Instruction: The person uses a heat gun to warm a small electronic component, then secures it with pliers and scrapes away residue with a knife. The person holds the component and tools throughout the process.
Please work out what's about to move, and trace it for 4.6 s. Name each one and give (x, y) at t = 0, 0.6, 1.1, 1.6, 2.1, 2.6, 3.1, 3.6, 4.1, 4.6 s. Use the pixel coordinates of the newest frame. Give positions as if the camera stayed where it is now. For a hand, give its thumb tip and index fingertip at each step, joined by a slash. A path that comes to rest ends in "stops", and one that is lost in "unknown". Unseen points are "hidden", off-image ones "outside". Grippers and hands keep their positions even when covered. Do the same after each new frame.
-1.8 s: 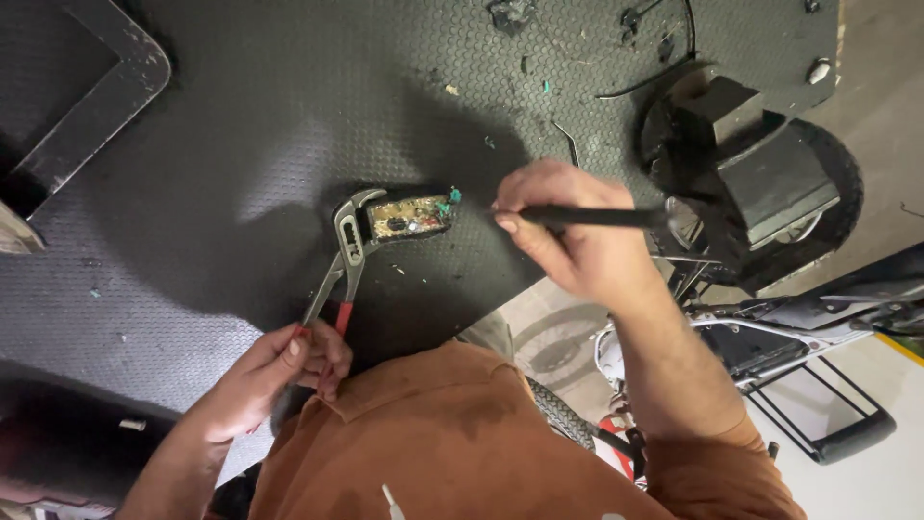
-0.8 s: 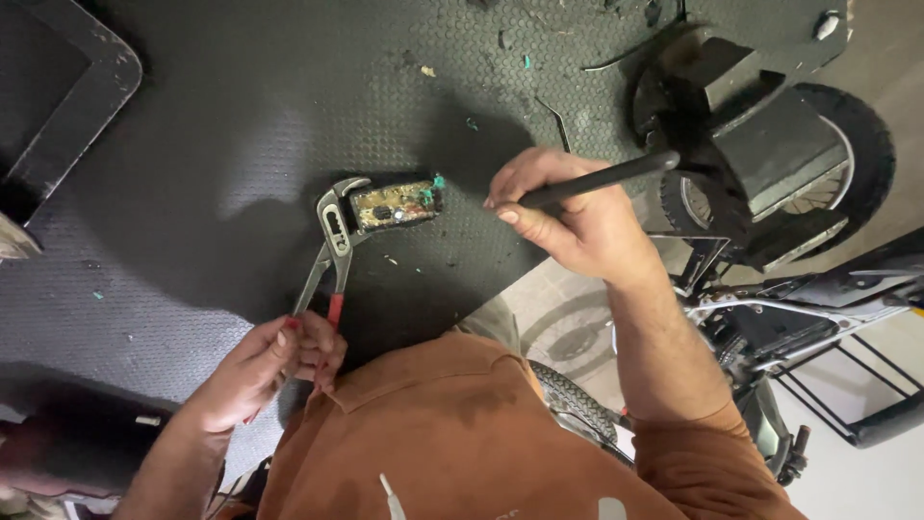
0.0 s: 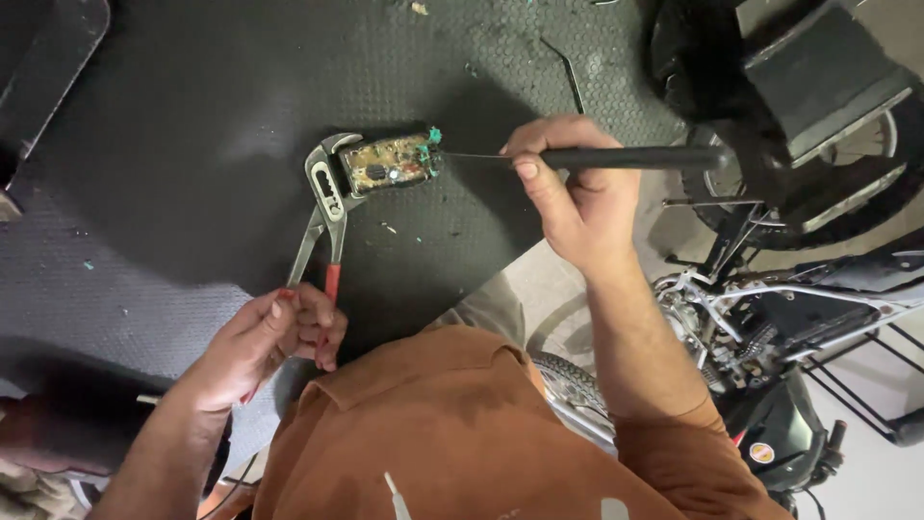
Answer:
red-handled slip-joint pliers: (322, 238) (321, 232) (329, 237) (326, 232) (335, 227) (344, 211) (350, 206) (347, 213) stops
black-handled serrated knife: (560, 157) (611, 122) (589, 94) (579, 112) (580, 134) (577, 156) (576, 152) (638, 168) (594, 188) (548, 222)
small circuit board module in black casing: (388, 162) (389, 150) (399, 159) (395, 155) (405, 150) (416, 136) (416, 129) (417, 135) (425, 134) (427, 137)
left hand: (277, 299)/(325, 324) (281, 296)/(326, 321) (288, 296)/(330, 322) (289, 293)/(327, 323) (292, 281)/(329, 312) (316, 271)/(340, 297) (321, 263)/(347, 290) (319, 264)/(345, 293) (325, 274)/(349, 300) (330, 277)/(353, 304)
right hand: (519, 155)/(530, 150) (588, 119)/(591, 115) (561, 90)/(562, 90) (560, 101)/(551, 108) (572, 120)/(554, 119) (576, 140)/(537, 140) (577, 133)/(540, 133) (606, 159)/(611, 140) (549, 177)/(569, 170) (519, 190)/(533, 187)

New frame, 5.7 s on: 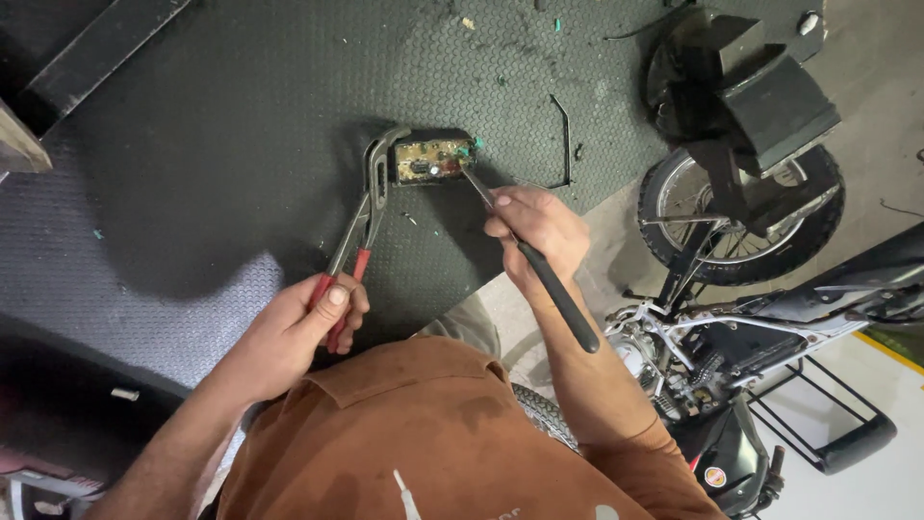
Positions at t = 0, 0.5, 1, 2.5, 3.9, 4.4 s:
black-handled serrated knife: (523, 248) (524, 241) (575, 235) (573, 185) (565, 184) (541, 226)
right hand: (488, 210)/(504, 206) (501, 199)/(508, 196) (568, 214)/(547, 190) (555, 178)/(536, 164) (527, 175)/(518, 169) (491, 211)/(495, 208)

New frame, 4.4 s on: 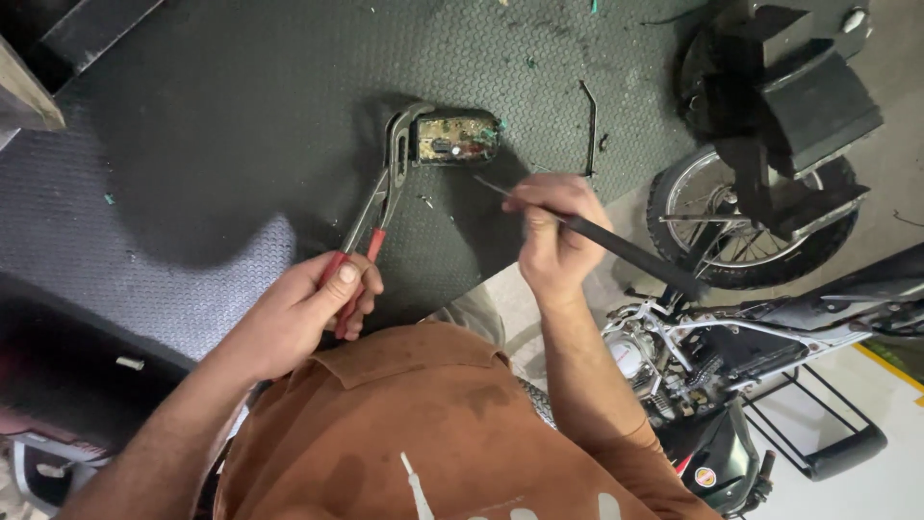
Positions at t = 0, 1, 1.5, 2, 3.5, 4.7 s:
red-handled slip-joint pliers: (381, 207) (352, 180) (335, 194) stops
black-handled serrated knife: (572, 221) (600, 128) (585, 155) (592, 131) (586, 158) (608, 125)
small circuit board module in black casing: (456, 137) (436, 151) (437, 155) stops
left hand: (357, 267)/(377, 296) (312, 263)/(310, 190) (294, 268)/(297, 194) (309, 270)/(299, 189) (284, 277)/(289, 202) (286, 279)/(285, 202)
right hand: (523, 199)/(525, 198) (557, 141)/(541, 124) (541, 148)/(521, 138) (543, 144)/(525, 133) (537, 171)/(517, 149) (559, 135)/(534, 130)

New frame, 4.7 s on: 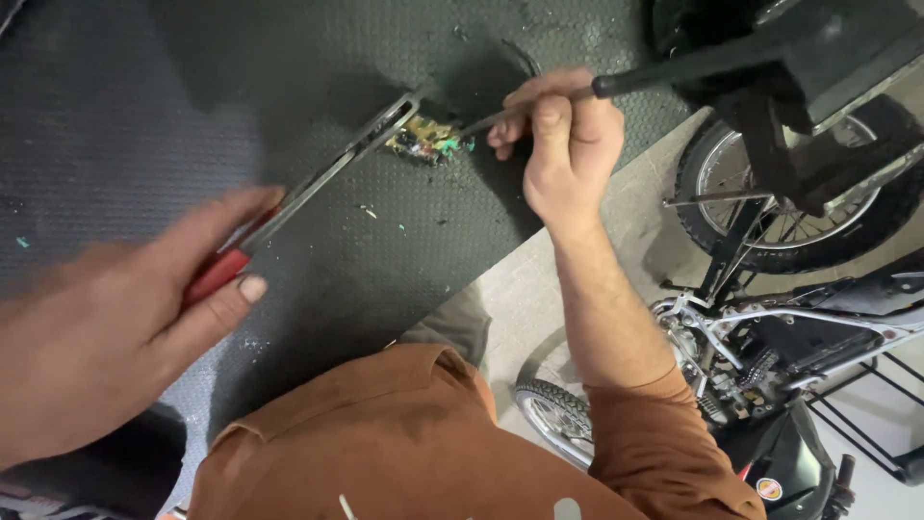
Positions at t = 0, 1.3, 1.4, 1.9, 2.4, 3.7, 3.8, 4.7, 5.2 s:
red-handled slip-joint pliers: (306, 195) (299, 231) (300, 231) (299, 230) (298, 223) (297, 181) (295, 184) (308, 187) (338, 197)
black-handled serrated knife: (606, 87) (587, 147) (581, 152) (584, 71) (563, 50) (562, 178) (594, 146) (625, 137) (540, 230)
small circuit board module in black casing: (424, 137) (417, 154) (419, 156) (417, 155) (413, 151) (395, 100) (396, 100) (409, 95) (417, 93)
left hand: (258, 283)/(258, 201) (276, 310)/(277, 236) (273, 314)/(274, 240) (278, 310)/(273, 241) (278, 302)/(271, 234) (243, 249)/(279, 223) (240, 247)/(278, 222) (238, 243)/(326, 231) (300, 277)/(346, 230)
right hand: (548, 103)/(523, 102) (529, 127)/(515, 131) (523, 134)/(514, 141) (538, 85)/(521, 114) (533, 55)/(531, 111) (496, 131)/(517, 126) (536, 118)/(547, 112) (566, 112)/(554, 102) (494, 171)/(526, 179)

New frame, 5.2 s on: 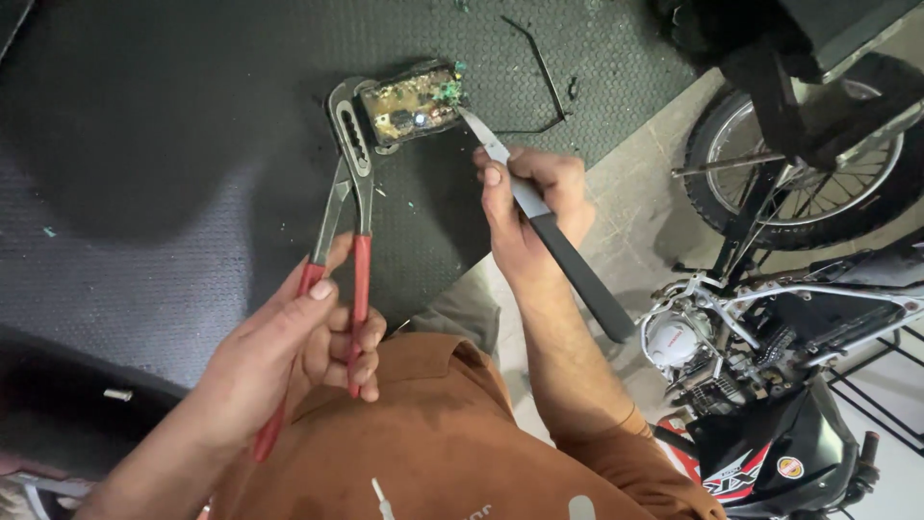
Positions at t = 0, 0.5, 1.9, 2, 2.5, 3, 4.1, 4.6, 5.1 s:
red-handled slip-joint pliers: (349, 207) (350, 212) (373, 215) (388, 216) (395, 214) (398, 218) (403, 220) (407, 226) (409, 227)
black-handled serrated knife: (539, 217) (550, 205) (580, 220) (582, 223) (574, 37) (541, 14) (619, 46) (599, 20) (617, 41)
small circuit board module in black casing: (411, 104) (412, 114) (436, 108) (450, 113) (458, 131) (460, 142) (470, 146) (481, 152) (482, 154)
left hand: (322, 281)/(359, 237) (325, 281)/(359, 245) (365, 302)/(377, 248) (381, 304)/(374, 238) (380, 304)/(361, 240) (393, 304)/(368, 241) (385, 314)/(366, 237) stops
right hand: (489, 167)/(520, 170) (500, 160)/(516, 163) (553, 174)/(583, 164) (557, 170)/(572, 157) (511, 79)/(520, 90) (491, 73)/(509, 90) (553, 86)/(543, 88) (550, 70)/(540, 92) (554, 82)/(548, 94)

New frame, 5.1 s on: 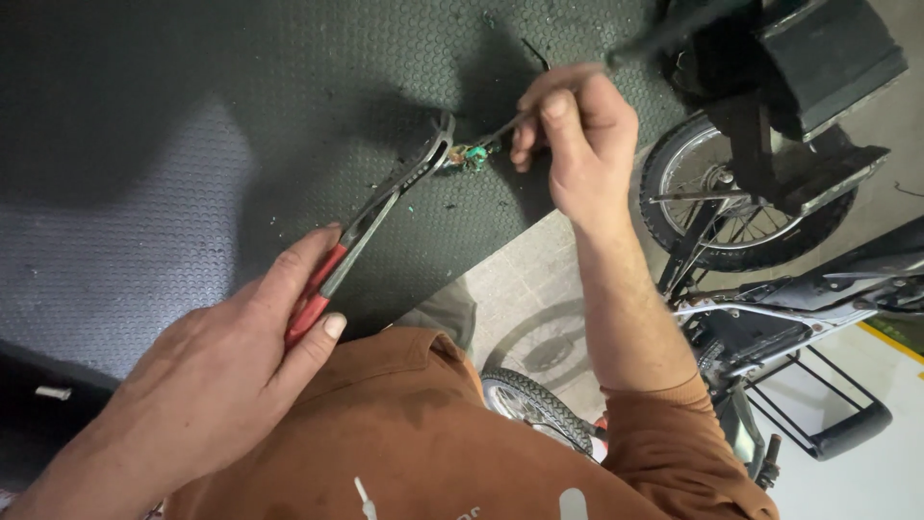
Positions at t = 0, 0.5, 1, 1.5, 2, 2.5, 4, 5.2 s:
red-handled slip-joint pliers: (370, 220) (370, 225) (368, 223) (362, 225) (364, 227) (349, 239) (302, 193) (313, 186)
black-handled serrated knife: (614, 61) (577, 82) (555, 40) (630, 100) (621, 94) (602, 74) (609, 122) (520, 223)
small circuit board module in black casing: (459, 153) (455, 157) (457, 158) (455, 158) (463, 163) (446, 163) (404, 117) (404, 95)
left hand: (333, 318)/(313, 230) (333, 322)/(315, 227) (329, 324)/(312, 233) (329, 325)/(312, 232) (328, 325)/(311, 232) (318, 325)/(307, 235) (248, 265)/(288, 230) (266, 266)/(307, 220)
right hand: (547, 91)/(536, 102) (510, 116)/(507, 123) (502, 104)/(498, 120) (556, 118)/(543, 121) (553, 116)/(542, 123) (539, 110)/(528, 127) (560, 107)/(548, 110) (486, 150)/(515, 156)

